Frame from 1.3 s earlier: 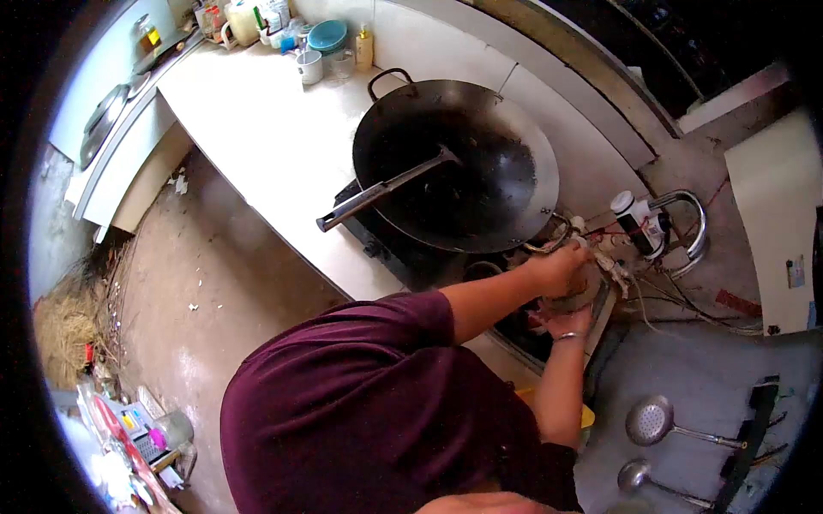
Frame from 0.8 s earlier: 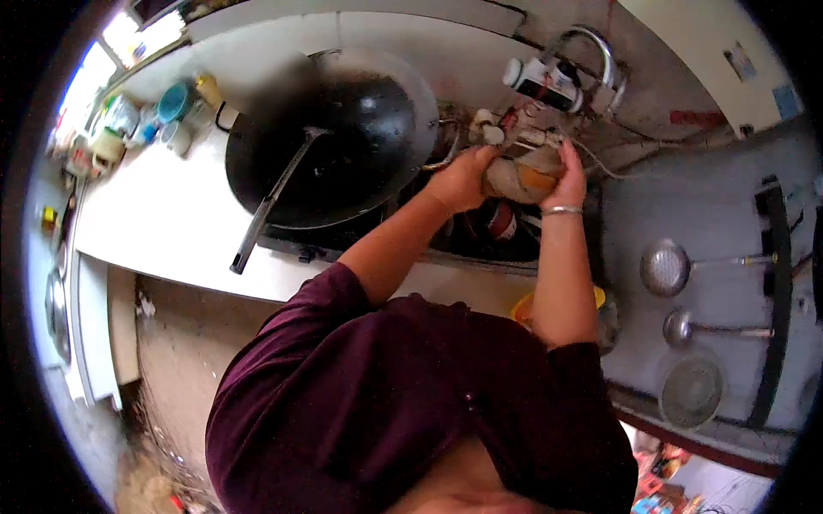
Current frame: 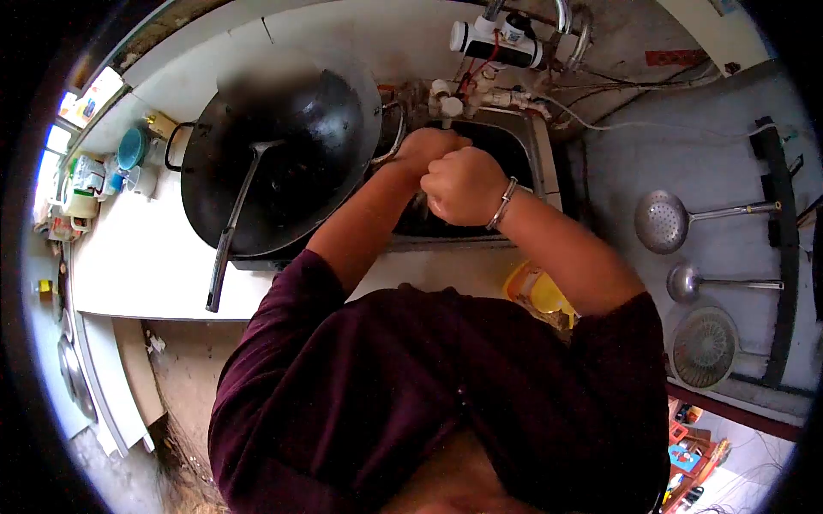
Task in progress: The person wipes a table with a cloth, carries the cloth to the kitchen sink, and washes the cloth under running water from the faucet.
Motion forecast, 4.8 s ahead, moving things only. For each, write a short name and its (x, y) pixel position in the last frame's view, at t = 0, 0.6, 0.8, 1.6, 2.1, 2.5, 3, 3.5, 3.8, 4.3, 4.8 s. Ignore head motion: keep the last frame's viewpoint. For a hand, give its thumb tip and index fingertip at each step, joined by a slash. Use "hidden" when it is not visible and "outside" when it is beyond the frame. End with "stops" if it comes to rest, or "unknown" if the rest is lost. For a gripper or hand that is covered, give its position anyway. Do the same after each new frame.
beige and orange cloth: (483, 138) (485, 130) (501, 125) (483, 146) (474, 143) (472, 135) (519, 101) (531, 2) (525, 11) (541, 11) (513, 21)
left hand: (458, 163)/(457, 159) (476, 136)/(460, 107) (487, 135)/(467, 108) (473, 145)/(469, 119) (456, 144)/(449, 117) (458, 146)/(441, 116) (472, 164)/(450, 102) (435, 203)/(436, 177) (421, 216)/(424, 195) (408, 229)/(407, 209) (402, 225)/(401, 208)
right hand: (434, 195)/(442, 193) (492, 155)/(463, 158) (479, 156)/(442, 154) (445, 176)/(439, 159) (413, 176)/(421, 143) (423, 181)/(429, 146) (491, 120)/(497, 101) outside outside/(557, 1) outside/(582, 12) (559, 7)/(557, 12)

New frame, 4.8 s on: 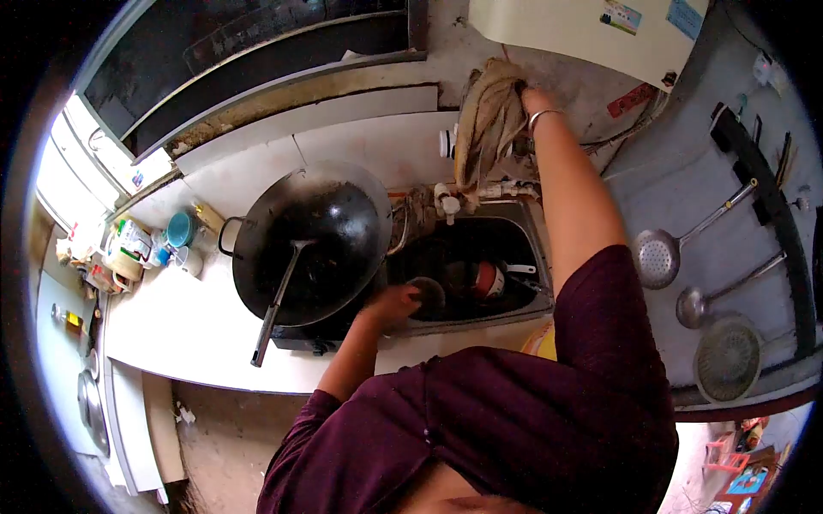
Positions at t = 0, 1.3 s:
beige and orange cloth: (487, 118) (481, 91)
left hand: (417, 306)/(416, 293) (493, 137)/(470, 94)
right hand: (519, 95)/(520, 99) (501, 94)/(512, 102)

